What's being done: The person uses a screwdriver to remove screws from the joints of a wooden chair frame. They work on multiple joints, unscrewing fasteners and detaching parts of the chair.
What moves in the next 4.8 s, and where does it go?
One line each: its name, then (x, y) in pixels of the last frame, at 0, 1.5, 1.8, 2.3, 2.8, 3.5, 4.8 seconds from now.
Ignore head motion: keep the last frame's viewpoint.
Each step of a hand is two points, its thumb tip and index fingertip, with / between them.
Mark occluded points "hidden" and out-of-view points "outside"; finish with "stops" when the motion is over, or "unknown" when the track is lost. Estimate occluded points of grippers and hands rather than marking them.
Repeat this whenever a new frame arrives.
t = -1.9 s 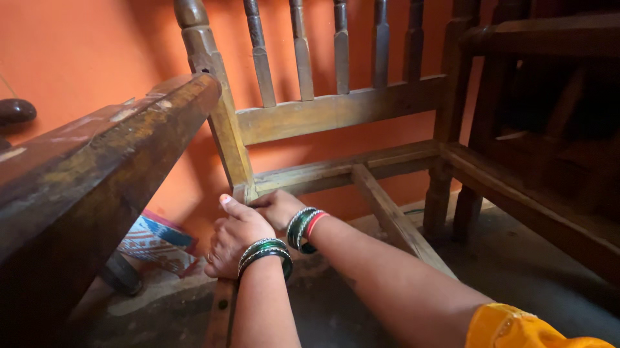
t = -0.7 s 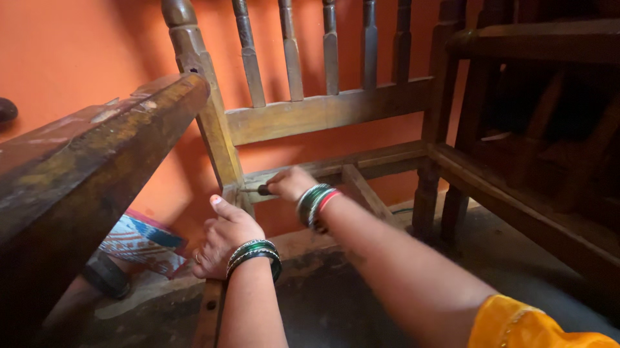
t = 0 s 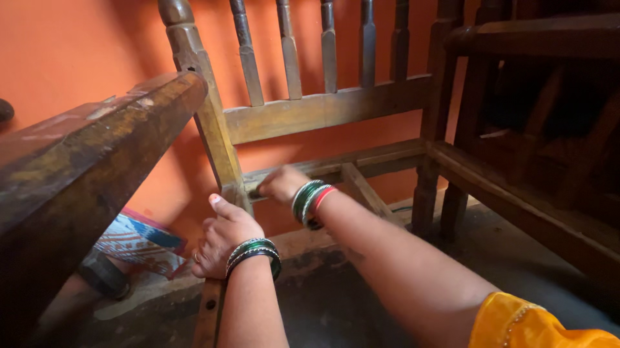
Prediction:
black-handled screwdriver: (255, 193) (268, 212) (258, 199) (267, 191) (261, 206) (294, 227) (277, 269)
left hand: (214, 196)/(218, 230) (214, 196)/(214, 230) (214, 196)/(215, 230) (215, 195)/(214, 228) (217, 195)/(219, 227) (229, 207)/(214, 229) (192, 157)/(209, 171)
right hand: (261, 189)/(259, 185) (276, 195)/(278, 203) (261, 195)/(261, 193) (271, 181)/(270, 184) (270, 199)/(266, 203) (300, 228)/(292, 224) (291, 267)/(278, 256)

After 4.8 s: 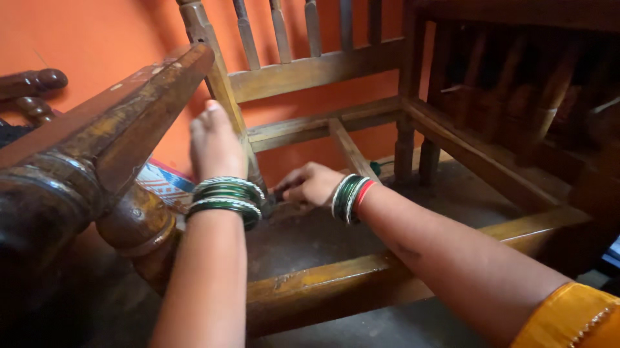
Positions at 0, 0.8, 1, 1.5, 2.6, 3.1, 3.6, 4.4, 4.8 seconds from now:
black-handled screwdriver: (275, 196) (278, 233) (265, 207) (271, 222) (262, 219) (261, 223) (318, 192) (408, 176) (421, 193)
left hand: (212, 106)/(223, 119) (207, 118)/(216, 132) (200, 111)/(209, 120) (189, 118)/(199, 130) (202, 133)/(199, 138) (211, 140)/(207, 145) (245, 149)/(241, 154) (393, 197)/(385, 201) (385, 209)/(374, 208)
right hand: (285, 193)/(276, 188) (289, 225)/(272, 219) (279, 211)/(265, 200) (285, 236)/(263, 228) (278, 219)/(256, 212) (280, 226)/(260, 219) (338, 188)/(322, 183) (400, 190)/(388, 170) (417, 188)/(415, 181)

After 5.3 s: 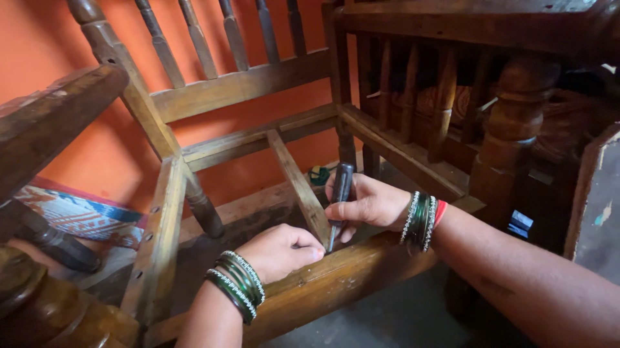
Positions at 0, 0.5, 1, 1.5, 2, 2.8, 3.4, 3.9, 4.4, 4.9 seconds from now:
black-handled screwdriver: (338, 208) (356, 201) (382, 190) (399, 171) (398, 163) (422, 141) (401, 157) (406, 160) (405, 168) (413, 160)
left hand: (319, 256)/(316, 257) (318, 261)/(316, 261) (335, 223)/(315, 200) (347, 227)/(316, 202) (344, 228)/(317, 204) unknown
right hand: (328, 212)/(333, 205) (350, 201)/(352, 193) (369, 183)/(372, 180) (388, 171)/(392, 166) (386, 167)/(389, 162) (409, 149)/(414, 138) (391, 165)/(400, 158) (392, 168)/(398, 162) (396, 170)/(401, 166) (400, 166)/(405, 151)

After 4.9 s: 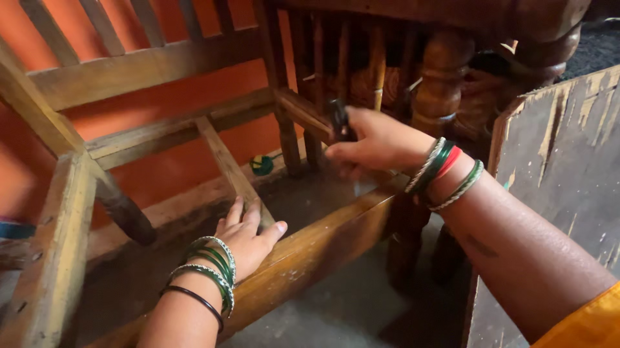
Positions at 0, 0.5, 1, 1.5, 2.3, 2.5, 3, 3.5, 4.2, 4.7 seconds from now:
black-handled screwdriver: (346, 146) (337, 155) (357, 138) (363, 127) (309, 155) (338, 135) (349, 137) (352, 138) (321, 153) (339, 139)
right hand: (332, 153)/(339, 136) (322, 158)/(331, 156) (343, 147)/(347, 138) (346, 145)/(355, 120) (302, 164)/(302, 148) (330, 150)/(331, 133) (332, 147)/(333, 129) (333, 147)/(333, 130) (313, 164)/(311, 147) (325, 149)/(325, 131)

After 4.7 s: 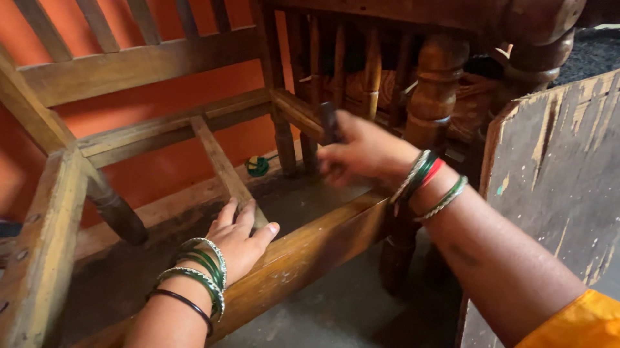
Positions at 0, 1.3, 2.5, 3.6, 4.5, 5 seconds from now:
black-handled screwdriver: (332, 143) (259, 166) (230, 204) (265, 174) (262, 163) (288, 158)
left hand: (273, 227)/(246, 202) (211, 221)/(197, 207) (195, 206)/(200, 208) (218, 226)/(216, 230) (233, 239)/(234, 241) (240, 218)/(220, 218)
right hand: (318, 153)/(319, 136) (245, 174)/(252, 159) (217, 205)/(220, 190) (250, 178)/(251, 166) (253, 159)/(256, 147) (275, 160)/(283, 149)

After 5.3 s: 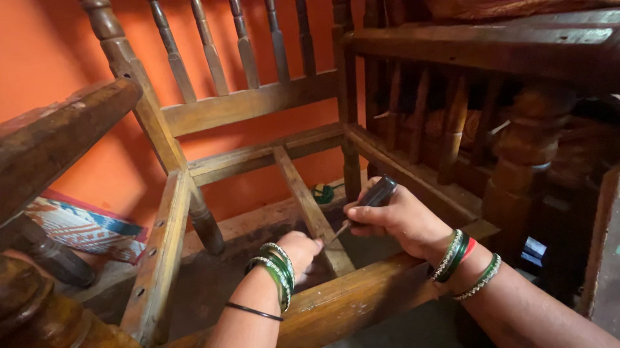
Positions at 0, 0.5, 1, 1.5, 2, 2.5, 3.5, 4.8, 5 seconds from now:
black-handled screwdriver: (360, 211) (362, 200) (373, 188) (391, 189) (373, 218) (377, 253) (379, 212) (362, 217) (364, 208)
left hand: (325, 240)/(321, 245) (327, 230)/(320, 234) (319, 230)/(326, 227) (334, 222)/(317, 216) (325, 230)/(316, 224) (328, 235)/(330, 247) (325, 240)/(331, 249) (332, 237)/(317, 243) (334, 228)/(316, 239)
right hand: (354, 210)/(361, 204) (367, 190)/(366, 184) (361, 194)/(362, 187) (392, 167)/(396, 149) (371, 205)/(376, 195) (393, 250)/(373, 243) (387, 217)/(379, 204) (367, 225)/(366, 210) (369, 214)/(364, 208)

